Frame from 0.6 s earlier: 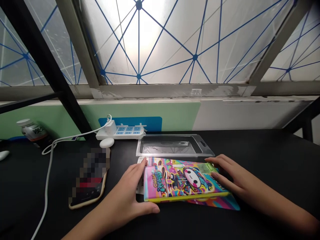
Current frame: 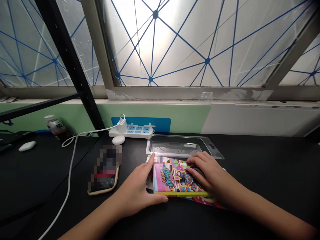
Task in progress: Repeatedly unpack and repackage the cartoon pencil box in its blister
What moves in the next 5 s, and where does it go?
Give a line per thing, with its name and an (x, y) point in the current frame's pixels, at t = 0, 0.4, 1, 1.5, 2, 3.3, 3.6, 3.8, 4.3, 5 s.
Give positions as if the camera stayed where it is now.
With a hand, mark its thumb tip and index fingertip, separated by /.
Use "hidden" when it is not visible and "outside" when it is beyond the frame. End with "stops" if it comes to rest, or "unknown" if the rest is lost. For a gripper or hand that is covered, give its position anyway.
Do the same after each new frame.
cartoon pencil box with green interior: (184, 178) (184, 179) (189, 180) (190, 178) (192, 177) (177, 146) (180, 147) (182, 148) (166, 147) (164, 150)
clear plastic blister tray: (182, 147) (182, 147) (182, 147) (182, 147) (182, 147) (182, 147) (182, 147) (187, 147) (171, 147) (169, 150)
colorful printed backing card: (190, 190) (190, 190) (190, 190) (190, 190) (190, 190) (190, 190) (190, 190) (194, 181) (193, 184) (199, 197)
left hand: (164, 199)/(156, 155) (166, 198)/(154, 153) (158, 190)/(157, 161) (152, 178)/(153, 158) (159, 191)/(153, 154) (165, 150)/(153, 133) (164, 150)/(157, 135) (169, 155)/(167, 141) (160, 149)/(157, 145) (161, 149)/(159, 148)
right hand: (188, 168)/(187, 167) (194, 162)/(189, 164) outside/(217, 213) (231, 191)/(218, 170) (229, 190)/(223, 167) (203, 154)/(197, 147) (199, 165)/(192, 155) (198, 179)/(190, 170) (200, 210)/(185, 173) (197, 176)/(203, 175)

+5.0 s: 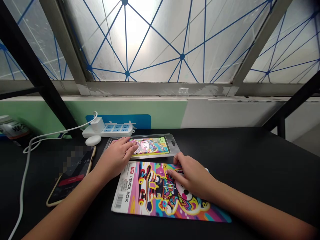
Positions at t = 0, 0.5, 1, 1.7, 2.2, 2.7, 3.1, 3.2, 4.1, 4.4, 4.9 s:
cartoon pencil box with green interior: (140, 147) (141, 161) (141, 164) (140, 164) (141, 165) (153, 167) (169, 168) (168, 169) (166, 174) (162, 162) (158, 157)
clear plastic blister tray: (143, 147) (145, 163) (146, 165) (145, 165) (146, 165) (157, 167) (171, 168) (171, 169) (167, 173) (166, 160) (161, 157)
colorful printed backing card: (167, 190) (193, 163) (210, 174) (216, 171) (216, 164) (209, 170) (220, 167) (218, 168) (169, 172) (164, 164) (160, 170)
left hand: (136, 146)/(136, 145) (141, 152)/(138, 155) (144, 160)/(143, 152) (142, 161)/(141, 154) (143, 165)/(142, 154) (155, 167)/(156, 160) (131, 146)/(137, 142) (134, 148)/(140, 143) (145, 162)/(144, 151) (142, 159)/(140, 148) (146, 170)/(142, 159)
right hand: (169, 170)/(176, 167) (188, 146)/(192, 152) (191, 156)/(197, 162) (183, 152)/(189, 160) (188, 147)/(192, 151) (179, 148)/(185, 155) (197, 157)/(196, 155) (199, 160)/(194, 154) (175, 159)/(177, 153) (181, 158)/(190, 149) (186, 171)/(172, 156)

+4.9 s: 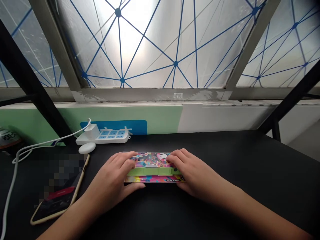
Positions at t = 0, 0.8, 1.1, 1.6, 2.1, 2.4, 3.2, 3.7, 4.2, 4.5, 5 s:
cartoon pencil box with green interior: (153, 165) (157, 169) (157, 169) (148, 165) hidden hidden (149, 167) (144, 165) (139, 161) (137, 160) (143, 161)
clear plastic blister tray: (154, 167) (159, 170) (159, 170) (150, 166) hidden hidden (152, 168) (146, 165) (142, 161) (140, 160) (147, 161)
colorful printed backing card: (155, 178) (161, 171) (161, 169) (151, 173) (159, 165) (159, 165) (186, 166) (190, 160) (204, 155) (208, 151) (155, 197)
left hand: (140, 179)/(136, 167) (141, 182)/(141, 157) (138, 173)/(136, 147) (130, 170)/(131, 162) (140, 184)/(140, 157) (141, 185)/(137, 154) (143, 186)/(139, 155) (148, 182)/(145, 159) (131, 176)/(131, 156) (130, 166)/(131, 157) (134, 168)/(136, 156)
right hand: (181, 179)/(167, 163) (174, 162)/(173, 149) (175, 167)/(176, 150) (171, 169)/(168, 162) (164, 191)/(154, 166) (170, 197)/(158, 165) (177, 176)/(173, 164) (166, 190)/(158, 160) (193, 161)/(176, 152) (197, 156)/(179, 144) (119, 234)/(122, 201)

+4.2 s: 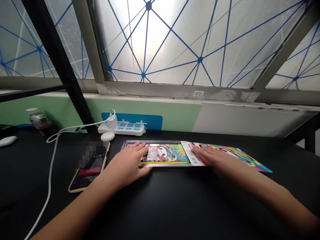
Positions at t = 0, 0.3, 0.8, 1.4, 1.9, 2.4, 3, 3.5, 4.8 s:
cartoon pencil box with green interior: (158, 153) (156, 152) (162, 154) (160, 152) (163, 154) (162, 153) (161, 152) (175, 194) (181, 200)
colorful printed backing card: (224, 156) (231, 152) (174, 188) (187, 187) (180, 183) stops
left hand: (150, 166)/(148, 148) (151, 157)/(149, 149) (153, 159)/(154, 149) (153, 160)/(153, 148) (155, 161)/(154, 149) (156, 161)/(155, 147) (146, 153)/(146, 134) (139, 200)/(148, 184) (140, 210)/(129, 174)
right hand: (212, 161)/(192, 149) (219, 155)/(199, 142) (143, 215)/(143, 187) (147, 207)/(151, 176) (160, 170)/(160, 164) (176, 160)/(173, 146) (177, 155)/(176, 143) (219, 204)/(206, 196) (210, 167)/(207, 160)

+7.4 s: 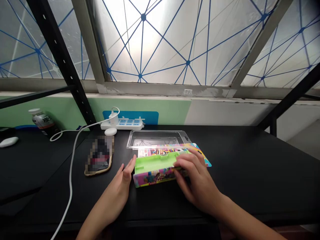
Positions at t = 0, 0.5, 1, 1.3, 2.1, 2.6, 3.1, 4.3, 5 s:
cartoon pencil box with green interior: (167, 169) (168, 166) (170, 165) (170, 161) (160, 135) (155, 137) (150, 142) (148, 140) (148, 143)
clear plastic blister tray: (159, 139) (159, 139) (159, 139) (159, 139) (159, 139) (157, 138) (152, 142) (150, 141) (150, 144)
colorful printed backing card: (173, 156) (173, 156) (173, 156) (173, 156) (173, 156) (173, 154) (181, 160) (192, 171) (203, 147)
left hand: (130, 167)/(136, 157) (144, 177)/(134, 155) (134, 170)/(132, 155) (138, 166)/(132, 149) (146, 142)/(138, 132) (170, 130)/(165, 127) (160, 150)/(162, 137) (155, 143)/(157, 138) (155, 147)/(159, 141)
right hand: (180, 171)/(173, 166) (203, 192)/(197, 162) (200, 174)/(197, 158) (201, 172)/(198, 156) (181, 139)/(178, 132) (173, 161)/(167, 154) (177, 187)/(166, 160) (191, 159)/(197, 162) (186, 136)/(187, 139)

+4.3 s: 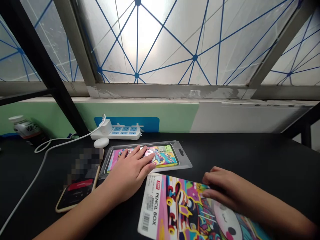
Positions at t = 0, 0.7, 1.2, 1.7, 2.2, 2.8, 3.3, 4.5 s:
cartoon pencil box with green interior: (143, 159) (143, 164) (147, 168) (152, 174) (163, 178) (179, 180) hidden (158, 162)
clear plastic blister tray: (146, 160) (150, 164) (155, 168) (160, 174) (171, 178) (183, 181) hidden (160, 157)
colorful printed backing card: (205, 213) (219, 169) (232, 177) (236, 180) (226, 182) (233, 181) (181, 180) (163, 164)
left hand: (152, 164)/(156, 155) (152, 170)/(158, 159) (155, 175)/(164, 163) (161, 179)/(168, 168) (170, 181)/(175, 170) (147, 154)/(151, 148) (138, 151)/(145, 145) (149, 163)/(147, 168)
right hand: (202, 192)/(212, 196) (194, 151)/(194, 154) (201, 159)/(203, 162) (201, 158)/(204, 162) (191, 158)/(196, 163) (204, 159)/(201, 152) (150, 159)/(154, 153) (185, 166)/(188, 168)

